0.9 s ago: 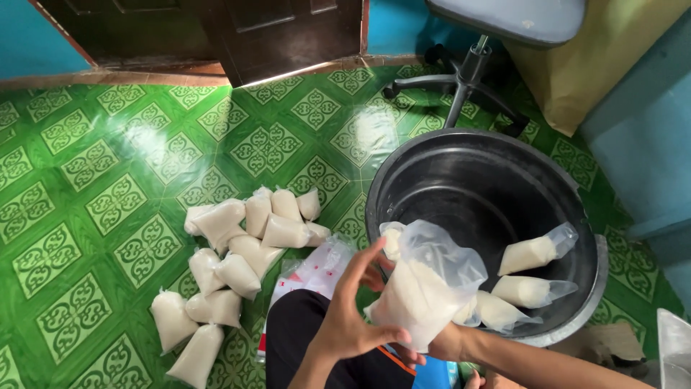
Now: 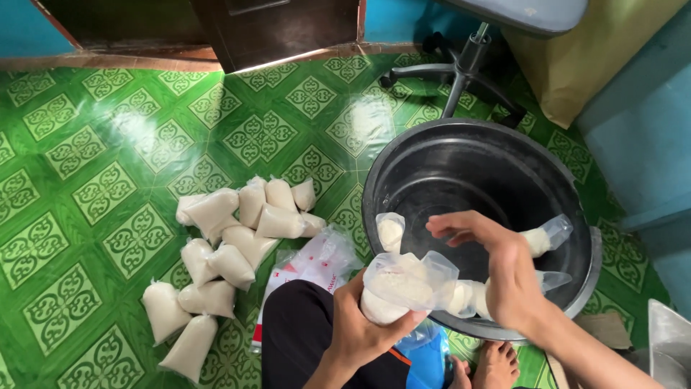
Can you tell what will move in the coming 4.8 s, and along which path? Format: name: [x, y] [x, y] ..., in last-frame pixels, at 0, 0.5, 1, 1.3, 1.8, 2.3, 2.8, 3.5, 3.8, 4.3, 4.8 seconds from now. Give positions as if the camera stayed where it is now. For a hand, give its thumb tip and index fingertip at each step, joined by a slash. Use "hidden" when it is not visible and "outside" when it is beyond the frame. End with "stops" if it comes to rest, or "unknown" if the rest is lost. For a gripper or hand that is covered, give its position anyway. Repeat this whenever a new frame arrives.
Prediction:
clear plastic bag of white sugar: [396, 290] [400, 302] [401, 299] [400, 303] [410, 313] [420, 324] [405, 281] [402, 259] [403, 262] [405, 262] [400, 258]
left hand: [418, 315]/[404, 275] [419, 327]/[405, 288] [423, 319]/[407, 285] [429, 321]/[412, 289] [439, 333]/[416, 308] [439, 350]/[415, 318] [423, 295]/[405, 271] [415, 275]/[406, 250] [400, 268]/[397, 229] [407, 253]/[393, 231] [388, 241]/[389, 229]
right hand: [483, 240]/[431, 223] [440, 291]/[432, 269] [454, 264]/[428, 236] [404, 290]/[418, 269] [412, 269]/[440, 278] [422, 276]/[457, 279] [443, 256]/[434, 227] [437, 242]/[431, 241] [435, 246]/[431, 244] [432, 240]/[428, 242] [430, 237]/[426, 237]

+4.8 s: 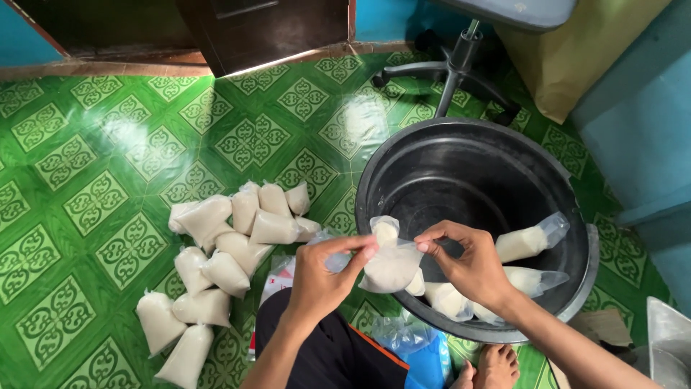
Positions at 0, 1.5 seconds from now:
left hand: [376, 251]/[377, 238] [405, 281]/[390, 214]

